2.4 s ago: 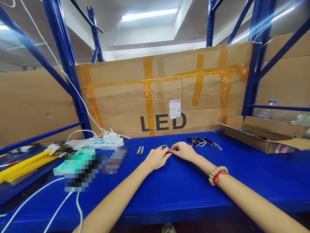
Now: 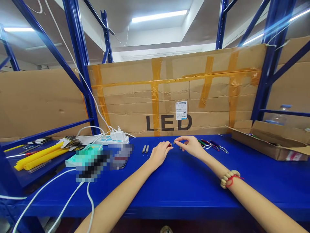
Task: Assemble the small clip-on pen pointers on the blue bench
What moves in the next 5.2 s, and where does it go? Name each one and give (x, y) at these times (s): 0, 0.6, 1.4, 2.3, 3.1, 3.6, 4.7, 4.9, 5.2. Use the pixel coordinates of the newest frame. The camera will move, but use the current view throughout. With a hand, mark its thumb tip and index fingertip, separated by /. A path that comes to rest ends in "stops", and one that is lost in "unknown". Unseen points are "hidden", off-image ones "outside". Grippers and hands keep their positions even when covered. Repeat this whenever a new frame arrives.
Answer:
silver button cell battery: hidden (173, 143) (176, 148) (173, 146) hidden hidden hidden hidden (174, 145)
right hand: (175, 141)/(176, 142) (173, 143)/(173, 144) (175, 149)/(178, 151) (174, 147)/(175, 147) (171, 148)/(173, 149) (171, 144)/(173, 147) (171, 146)/(176, 152) (171, 145)/(176, 151) (173, 145)/(174, 148)

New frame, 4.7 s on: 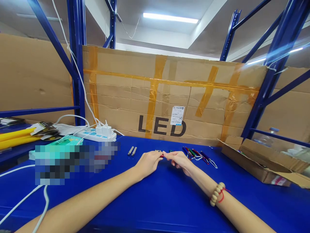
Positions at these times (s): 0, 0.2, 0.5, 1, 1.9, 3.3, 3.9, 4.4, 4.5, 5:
silver button cell battery: hidden hidden (163, 152) (163, 154) hidden (164, 154) (167, 160) stops
left hand: (161, 158)/(165, 157) (161, 157)/(165, 155) (160, 154)/(164, 154) (161, 156)/(165, 155) (162, 160)/(162, 162) (161, 155)/(164, 154) (163, 161)/(165, 161) (164, 163)/(163, 165) stops
right hand: (160, 152)/(164, 159) (161, 150)/(164, 158) (162, 151)/(163, 154) (164, 155)/(165, 153) (164, 158)/(166, 162) (164, 155)/(165, 155) (165, 161)/(168, 160) stops

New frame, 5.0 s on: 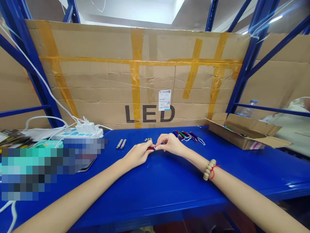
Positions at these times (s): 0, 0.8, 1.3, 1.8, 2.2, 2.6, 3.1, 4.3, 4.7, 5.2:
red pen pointer barrel: (151, 148) (149, 147) (149, 145) (146, 142) (144, 141) (147, 143) stops
silver button cell battery: hidden hidden hidden (170, 151) (170, 151) (170, 151) (187, 168) (148, 141) hidden hidden
left hand: (152, 149)/(153, 151) (151, 148)/(151, 149) (153, 147)/(155, 142) (150, 141)/(148, 143) (150, 141)/(148, 143) (151, 143)/(149, 145) (150, 143)/(149, 144) (148, 144)/(148, 148) (149, 146)/(149, 146) (150, 143)/(147, 145)
right hand: (154, 149)/(156, 148) (153, 146)/(154, 147) (153, 141)/(154, 144) (164, 135)/(165, 136) (162, 153)/(161, 149) (175, 156)/(172, 140) (188, 168)/(184, 166) (148, 143)/(148, 144) (148, 146)/(149, 146) (160, 153)/(160, 148)

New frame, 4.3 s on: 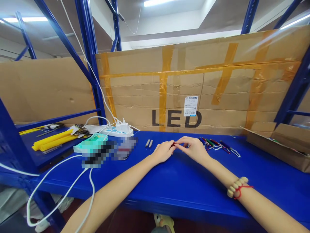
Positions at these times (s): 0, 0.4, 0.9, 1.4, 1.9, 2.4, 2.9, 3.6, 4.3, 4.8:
silver button cell battery: hidden hidden hidden (186, 153) (185, 153) (181, 140) hidden hidden hidden hidden
silver button cell battery: hidden hidden hidden hidden hidden hidden hidden hidden (199, 151) (191, 154)
right hand: (176, 144)/(176, 146) (175, 147)/(176, 148) (186, 156)/(186, 151) (185, 155)/(186, 153) (186, 154)/(184, 152) (182, 140)/(180, 140) (177, 145)/(177, 146) (198, 148)/(197, 145) (202, 152)/(203, 152) (191, 154)/(196, 156)

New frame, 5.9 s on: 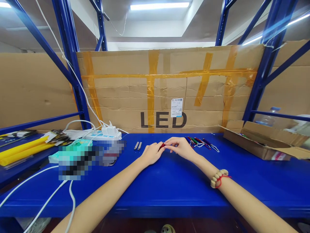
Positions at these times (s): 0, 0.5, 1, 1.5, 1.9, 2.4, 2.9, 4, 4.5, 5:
right hand: (164, 147)/(164, 148) (176, 148)/(176, 144) (180, 146)/(178, 143) (180, 148)/(178, 146) (177, 149)/(175, 147) (175, 149)/(172, 148) stops

